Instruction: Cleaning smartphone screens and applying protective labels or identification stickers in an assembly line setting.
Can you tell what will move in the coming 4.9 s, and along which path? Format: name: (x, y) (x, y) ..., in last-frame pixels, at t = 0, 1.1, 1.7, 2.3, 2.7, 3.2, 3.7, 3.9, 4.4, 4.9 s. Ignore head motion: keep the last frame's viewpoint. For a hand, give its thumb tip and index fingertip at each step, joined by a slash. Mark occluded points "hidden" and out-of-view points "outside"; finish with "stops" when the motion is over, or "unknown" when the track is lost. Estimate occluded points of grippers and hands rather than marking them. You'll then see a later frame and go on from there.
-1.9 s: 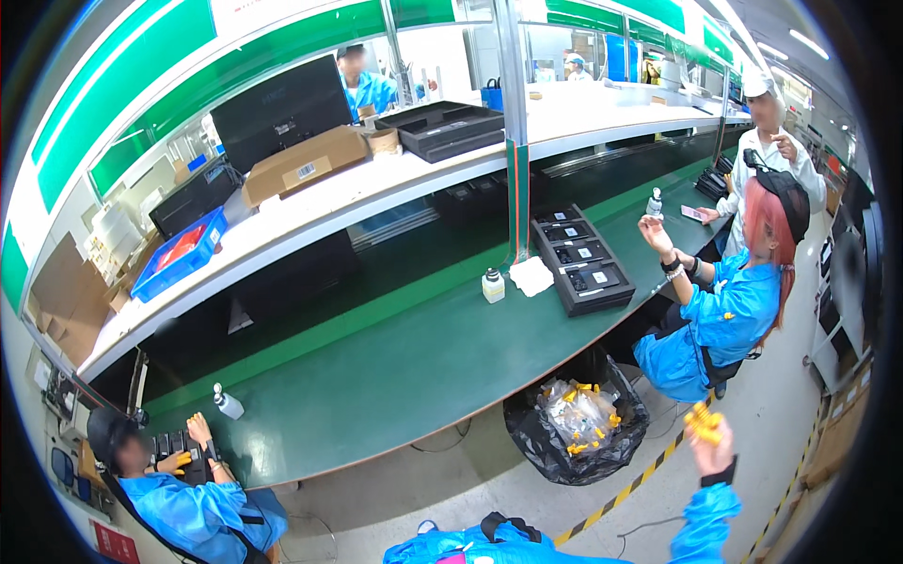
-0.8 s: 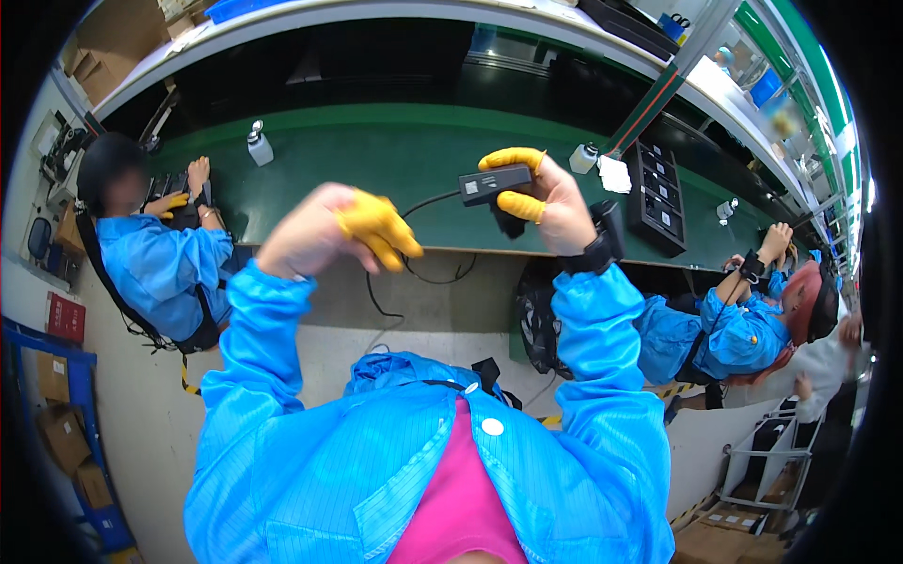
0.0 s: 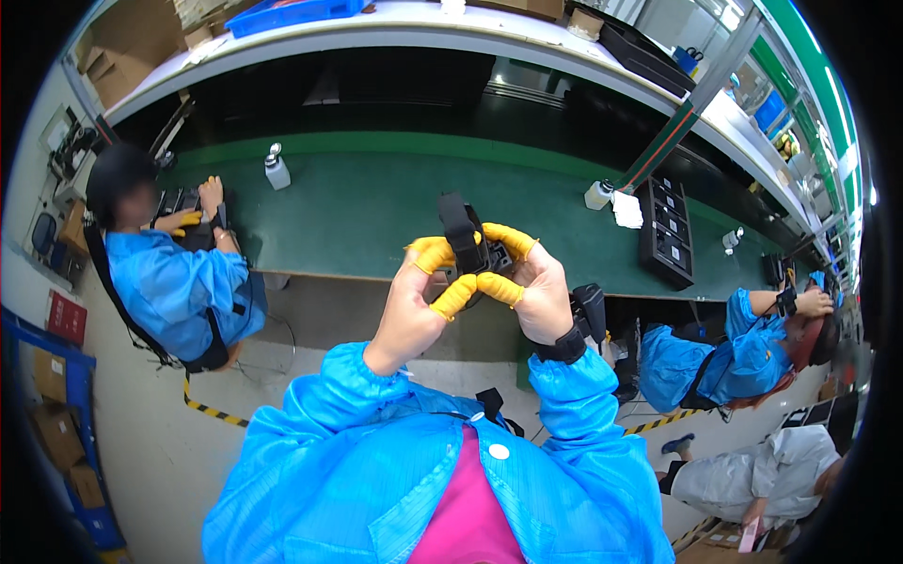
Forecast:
left hand: (475, 288)/(467, 244) (474, 102)/(465, 18) (654, 127)/(660, 150) (568, 125)/(569, 114) (527, 128)/(536, 128) (550, 139)/(557, 157) (543, 181)/(524, 180) (530, 198)/(512, 191) (521, 208)/(515, 207) (520, 215)/(513, 212)
right hand: (478, 283)/(485, 229) (451, 158)/(459, 128) (573, 148)/(554, 122) (567, 156)/(573, 131) (514, 157)/(503, 137) (536, 195)/(521, 171) (557, 186)/(558, 162) (572, 171)/(575, 154) (569, 221)/(555, 207) (554, 226)/(547, 212)

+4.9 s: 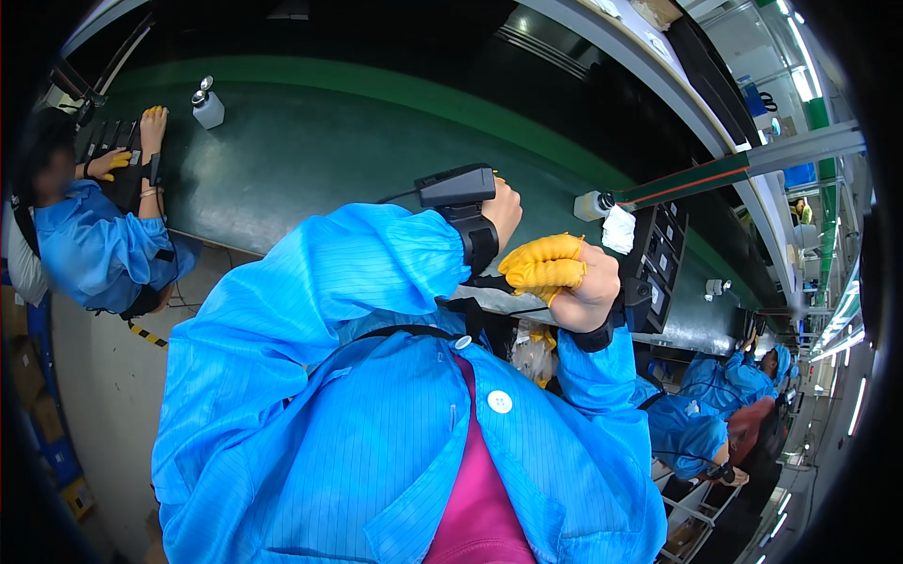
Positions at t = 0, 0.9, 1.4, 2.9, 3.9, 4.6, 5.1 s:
large white bottle with yellow label: hidden hidden hidden hidden (781, 189) (571, 239) (595, 240)
left hand: (489, 218)/(483, 210) (518, 232)/(530, 232) (474, 284)/(481, 280) (229, 277)/(229, 280) (272, 238)/(277, 234) (288, 246)/(301, 238) (243, 331)/(251, 322)
right hand: (520, 282)/(515, 272) (490, 195)/(485, 157) (425, 238)/(430, 199) (766, 124)/(780, 123) (804, 195)/(808, 197) (605, 239)/(608, 228) (616, 222)/(628, 213)

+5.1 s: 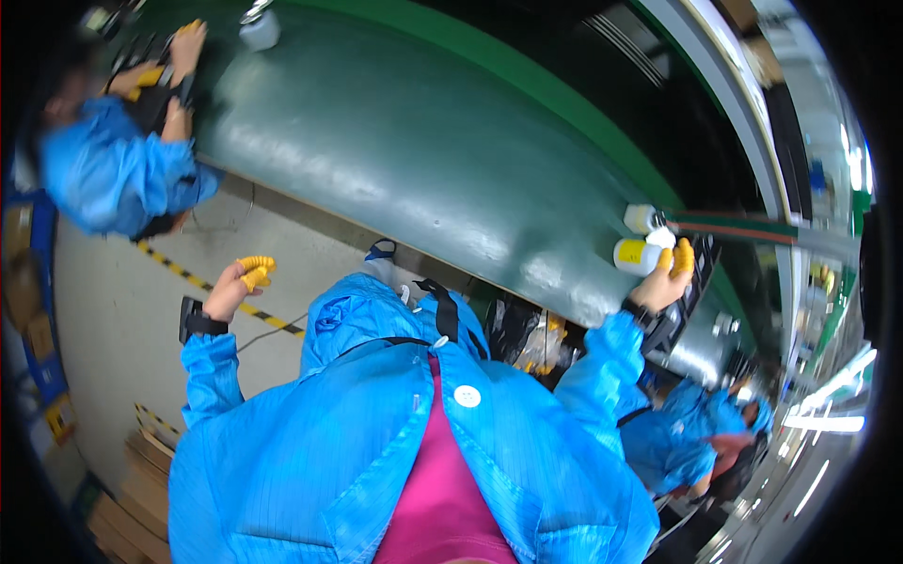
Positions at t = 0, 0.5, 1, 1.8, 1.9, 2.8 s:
left hand: (262, 273)/(271, 263) (288, 365)/(292, 360) (208, 354)/(213, 349) (182, 273)/(193, 274) (181, 274)/(190, 275) (140, 236)/(142, 231)
right hand: (665, 248)/(677, 242) (437, 256)/(424, 253) (456, 198)/(449, 191) (357, 364)/(361, 359) (355, 452)/(373, 457) (737, 431)/(747, 408)

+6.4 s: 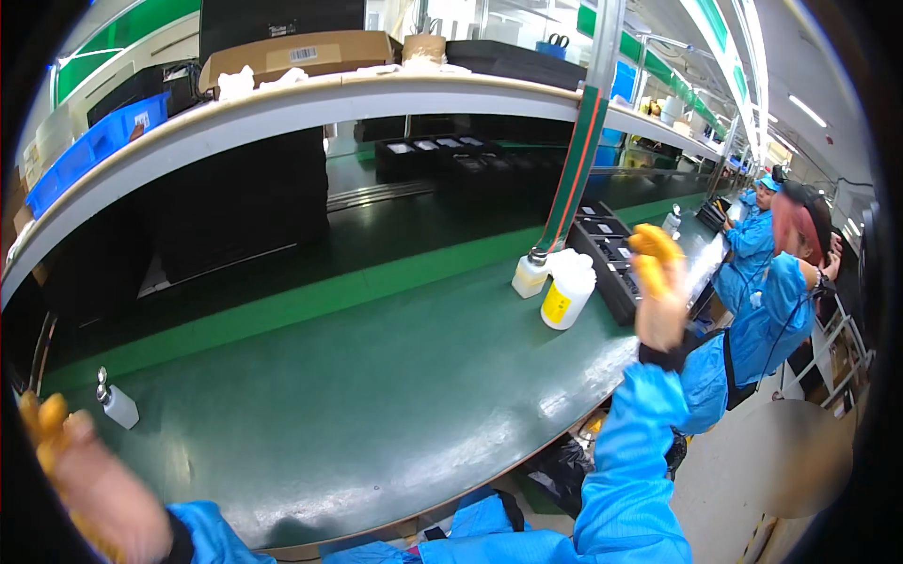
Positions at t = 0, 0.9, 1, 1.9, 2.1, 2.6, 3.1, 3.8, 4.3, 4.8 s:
large white bottle with yellow label: (567, 295) (490, 321) (474, 313) (453, 292) stops
small square dispenser bottle with yellowish label: (529, 276) (529, 276) (529, 276) (524, 322) (522, 324) (515, 334) stops
metal pump cap with tube: (538, 257) (538, 257) (538, 257) (535, 295) (534, 298) (525, 313) (538, 296) (567, 289) (598, 261) (598, 282)
white screw cap: (584, 262) (500, 287) (474, 282) (456, 256) stops
right hand: (642, 258)/(650, 231) (505, 289)/(511, 275) (546, 253)/(549, 242) (518, 316)/(530, 295) (521, 316)/(536, 300) (516, 330)/(524, 312) (531, 321)/(519, 293) (563, 313)/(557, 281) (588, 268)/(601, 253) (578, 284)/(594, 263)

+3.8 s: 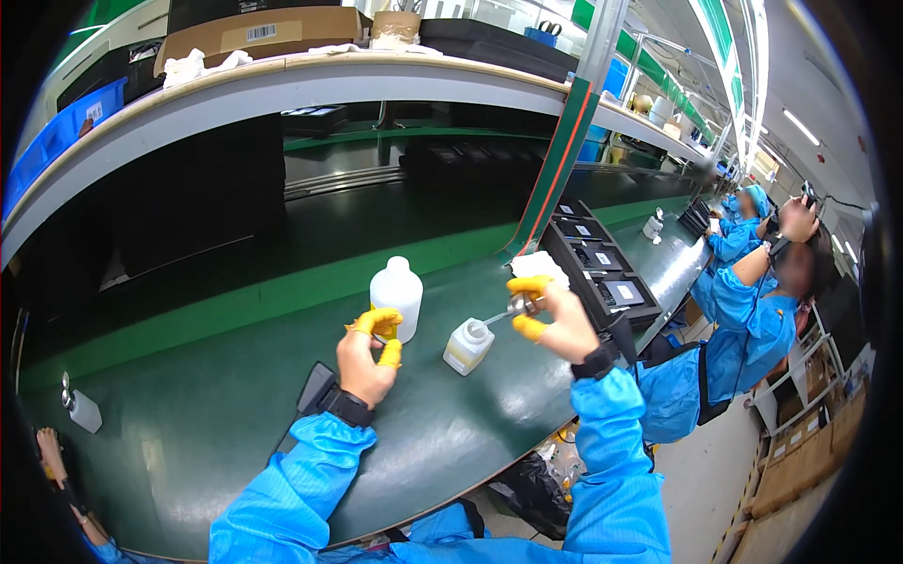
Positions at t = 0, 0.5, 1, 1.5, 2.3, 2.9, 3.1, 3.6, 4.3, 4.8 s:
large white bottle with yellow label: (397, 298) (397, 298) (397, 298) (397, 298) (397, 298) (396, 298) (421, 308) (433, 361) (421, 344) (392, 476)
metal pump cap with tube: (521, 303) (562, 262) (560, 283) (558, 303) (549, 268) stops
white screw cap: (398, 265) (398, 265) (398, 265) (398, 265) (398, 265) (400, 264) (450, 286) hidden hidden hidden
left hand: (397, 341)/(394, 315) (346, 328)/(343, 306) (377, 325)/(339, 277) (377, 333)/(351, 290) (400, 334)/(357, 277) (421, 327)/(384, 278) (429, 331)/(398, 286) (448, 382)/(440, 320) (436, 364)/(401, 313) (371, 474)/(463, 437)
right hand: (518, 324)/(512, 288) (551, 268)/(566, 252) (540, 283)/(558, 261) (549, 289)/(562, 287) (540, 271)/(561, 250) (465, 306)/(467, 279) (439, 279)/(462, 279) (448, 298)/(465, 307) (431, 297)/(449, 306) (424, 402)/(457, 389)

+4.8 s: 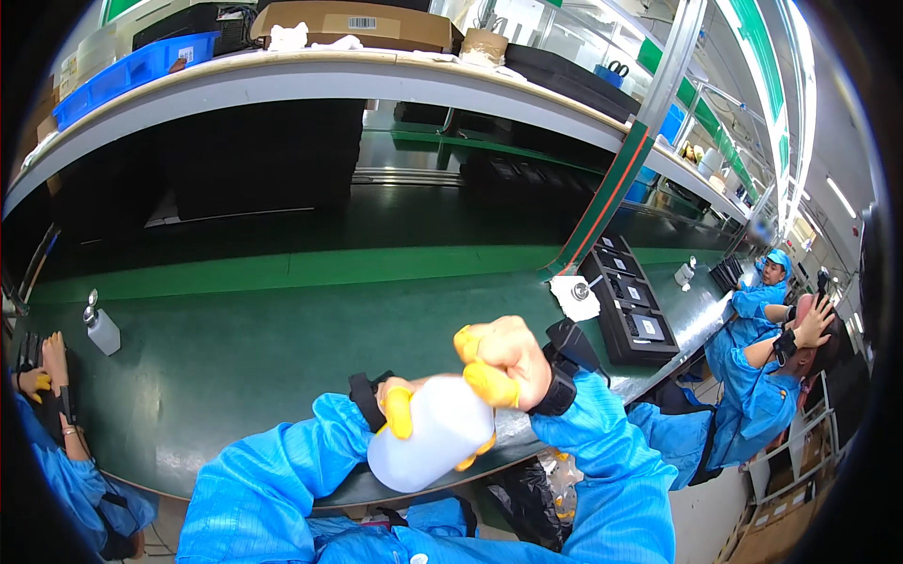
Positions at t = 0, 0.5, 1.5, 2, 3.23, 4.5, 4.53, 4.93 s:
large white bottle with yellow label: (433, 430) (447, 355) (458, 381) (462, 385) (432, 334) (418, 339) stops
small square dispenser bottle with yellowish label: (501, 352) (501, 352) (501, 352) hidden (476, 344) (457, 349) stops
left hand: (401, 437)/(487, 423) (446, 386)/(430, 336) (469, 407)/(477, 353) (445, 411)/(496, 369) (418, 361)/(422, 313) (395, 361)/(404, 318) stops
right hand: (465, 377)/(494, 373) (460, 321)/(472, 335) (497, 350)/(496, 331) (534, 348)/(528, 324) (467, 356)/(488, 333) (446, 364)/(465, 339) stops

